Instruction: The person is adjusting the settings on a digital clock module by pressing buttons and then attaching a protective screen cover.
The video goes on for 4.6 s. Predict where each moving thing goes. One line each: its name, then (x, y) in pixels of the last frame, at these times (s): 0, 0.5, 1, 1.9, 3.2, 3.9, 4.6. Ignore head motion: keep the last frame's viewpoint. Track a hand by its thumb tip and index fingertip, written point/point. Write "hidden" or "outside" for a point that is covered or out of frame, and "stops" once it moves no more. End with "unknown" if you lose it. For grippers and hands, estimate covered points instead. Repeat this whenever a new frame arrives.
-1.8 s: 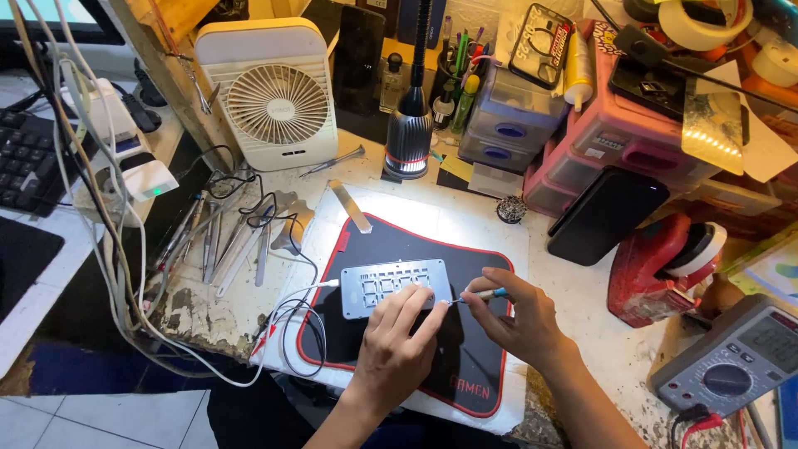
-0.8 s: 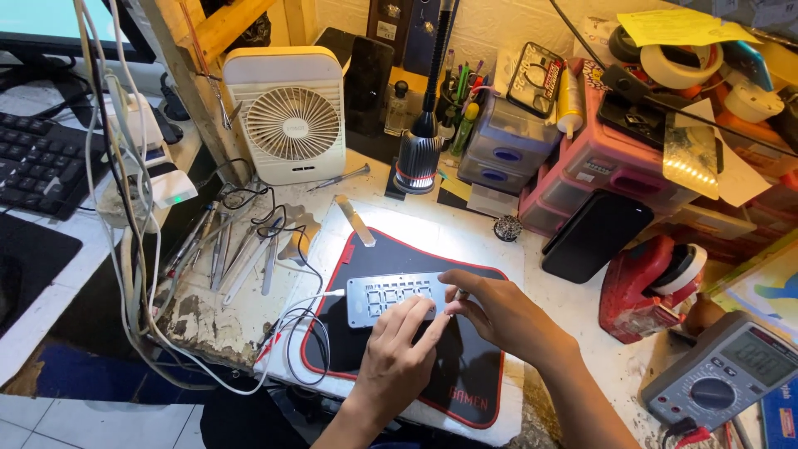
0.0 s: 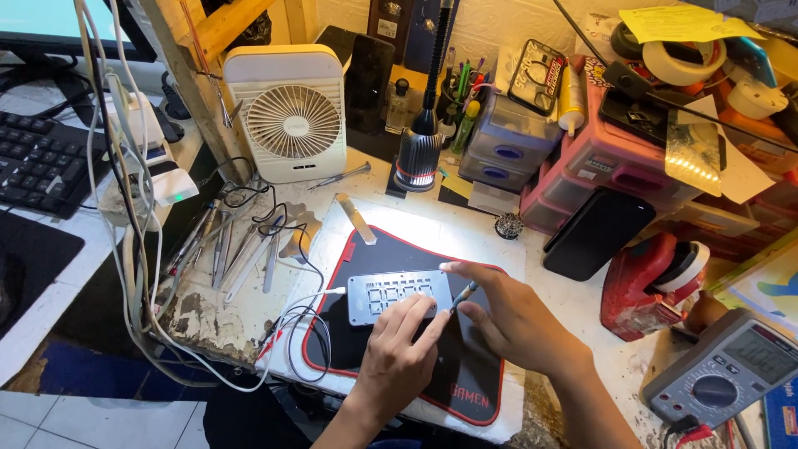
small blue screwdriver: (464, 296) hidden hidden hidden (485, 291) (500, 272) (503, 280)
dark mirrored screen cover: (693, 151) (693, 151) (693, 151) (693, 151) (693, 151) (693, 151) (676, 161)
right hand: (462, 307)/(453, 268) (457, 319)/(438, 301) (459, 320)/(442, 292) (457, 316)/(438, 286) (470, 301)/(473, 258) (527, 242)/(523, 239) (669, 210)/(649, 217)

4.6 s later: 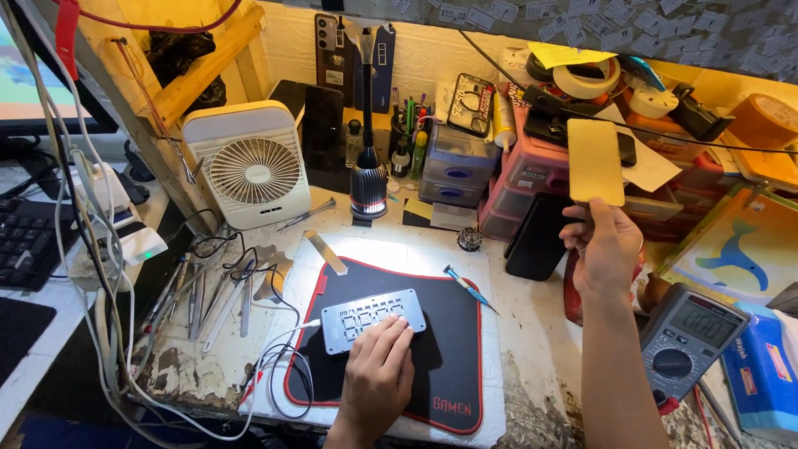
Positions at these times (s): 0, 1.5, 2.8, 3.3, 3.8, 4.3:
dark mirrored screen cover: (595, 162) (288, 347) (372, 318) (372, 318) (376, 319) (370, 324)
left hand: (410, 351)/(414, 329) (260, 383)/(259, 367) (335, 362)/(329, 339) (335, 361)/(332, 340) (336, 365)/(335, 340) (330, 353)/(324, 343)
right hand: (595, 205)/(580, 213) (410, 343)/(396, 293) (411, 340)/(393, 317) (408, 336)/(391, 317) (411, 339)/(398, 293) (406, 352)/(398, 313)

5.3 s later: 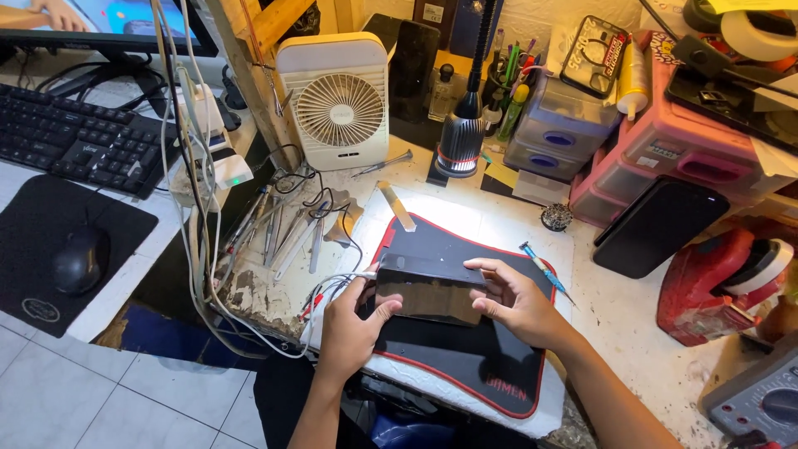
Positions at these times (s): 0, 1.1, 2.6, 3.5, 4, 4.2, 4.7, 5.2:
dark mirrored screen cover: (429, 298) (414, 289) (412, 302) (421, 305) (423, 307) (418, 291) (421, 291) (419, 301)
left hand: (400, 301)/(382, 267) (366, 289)/(357, 255) (416, 318)/(384, 267) (435, 327)/(381, 282) (429, 318)/(381, 264) (417, 308)/(373, 258) (418, 313)/(370, 260) (413, 325)/(370, 271)
right hand: (475, 301)/(464, 270) (487, 294)/(464, 259) (472, 304)/(464, 281) (447, 296)/(460, 270) (451, 298)/(451, 255) (453, 327)/(448, 274) (455, 327)/(449, 273) (453, 340)/(440, 280)

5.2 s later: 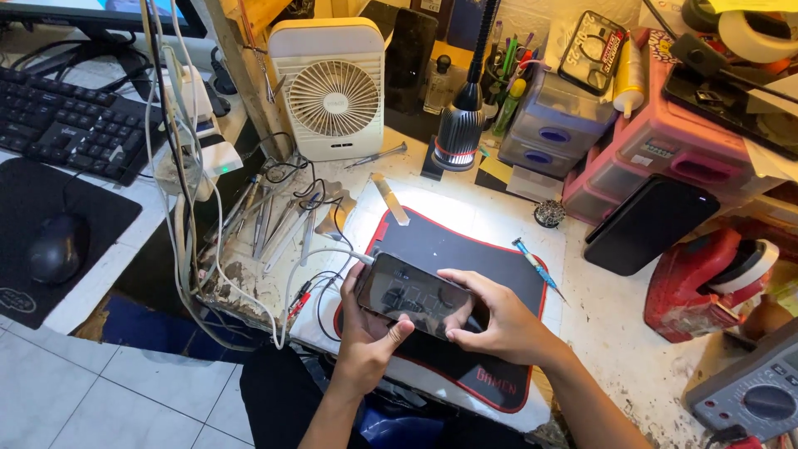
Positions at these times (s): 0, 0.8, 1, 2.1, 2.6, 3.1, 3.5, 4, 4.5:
digital clock module: (415, 294) (415, 293) (416, 292) (416, 293) (412, 300) (398, 297) (413, 303) (421, 301) (414, 297)
dark mirrored screen cover: (414, 297) (414, 295) (414, 294) (415, 294) (407, 300) (393, 300) (410, 307) (419, 306) (411, 299)
left hand: (408, 321)/(364, 266) (406, 314)/(369, 261) (406, 312)/(368, 261) (408, 317)/(370, 262) (409, 330)/(375, 267) (412, 330)/(374, 266) (412, 331)/(372, 269) (413, 331)/(374, 270) (388, 306)/(367, 271)
right hand: (448, 336)/(435, 275) (455, 332)/(436, 275) (453, 333)/(437, 273) (441, 334)/(434, 275) (406, 322)/(409, 265) (372, 305)/(386, 252) (383, 297)/(381, 249) (391, 269)/(388, 262) (416, 276)/(396, 258)

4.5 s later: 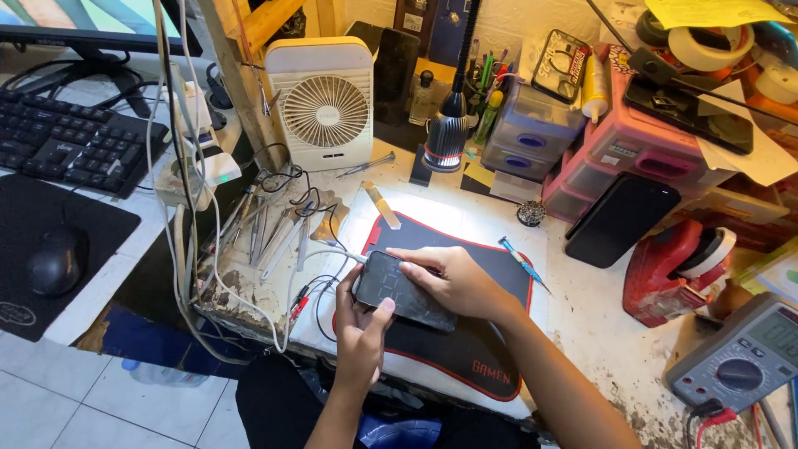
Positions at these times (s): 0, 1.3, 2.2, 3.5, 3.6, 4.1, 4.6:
dark mirrored screen cover: (407, 293) (399, 291) (403, 286) (418, 309) (415, 309) (415, 308) (411, 304)
left hand: (385, 300)/(363, 270) (391, 298)/(365, 269) (378, 293)/(365, 263) (396, 288)/(390, 265) (394, 295)/(378, 256) (412, 299)/(391, 270) (402, 295)/(373, 263)
right hand: (410, 269)/(391, 255) (430, 298)/(429, 255) (428, 295)/(427, 263) (429, 295)/(430, 272) (430, 289)/(429, 270) (424, 299)/(429, 272) (429, 301)/(431, 269)

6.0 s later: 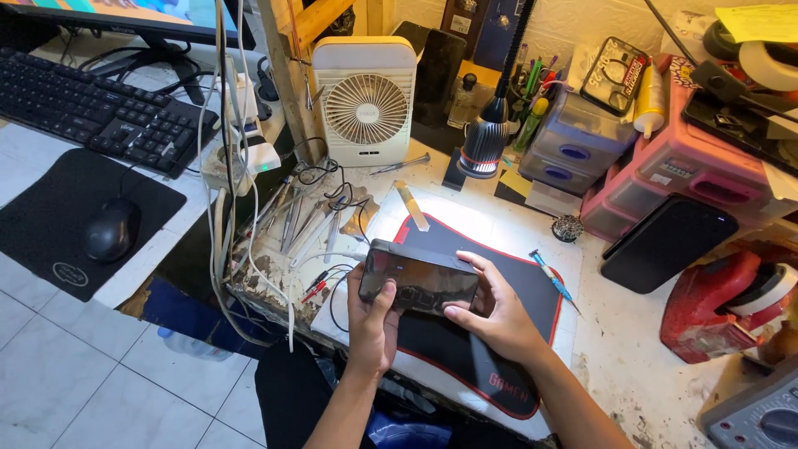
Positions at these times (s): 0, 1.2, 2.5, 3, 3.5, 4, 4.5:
digital clock module: (420, 278) (430, 286) (442, 287) (440, 274) stops
dark mirrored screen cover: (418, 283) (424, 295) (440, 308) (439, 289) (438, 279) stops
left hand: (390, 285)/(378, 263) outside (388, 310)/(399, 263) (417, 277)/(431, 256) (424, 260)/(441, 249) stops
right hand: (448, 310)/(459, 252) (407, 284)/(393, 234) (470, 318)/(469, 278) (474, 285)/(480, 247) (484, 272)/(482, 239) (484, 278)/(483, 242) (482, 279)/(476, 248)

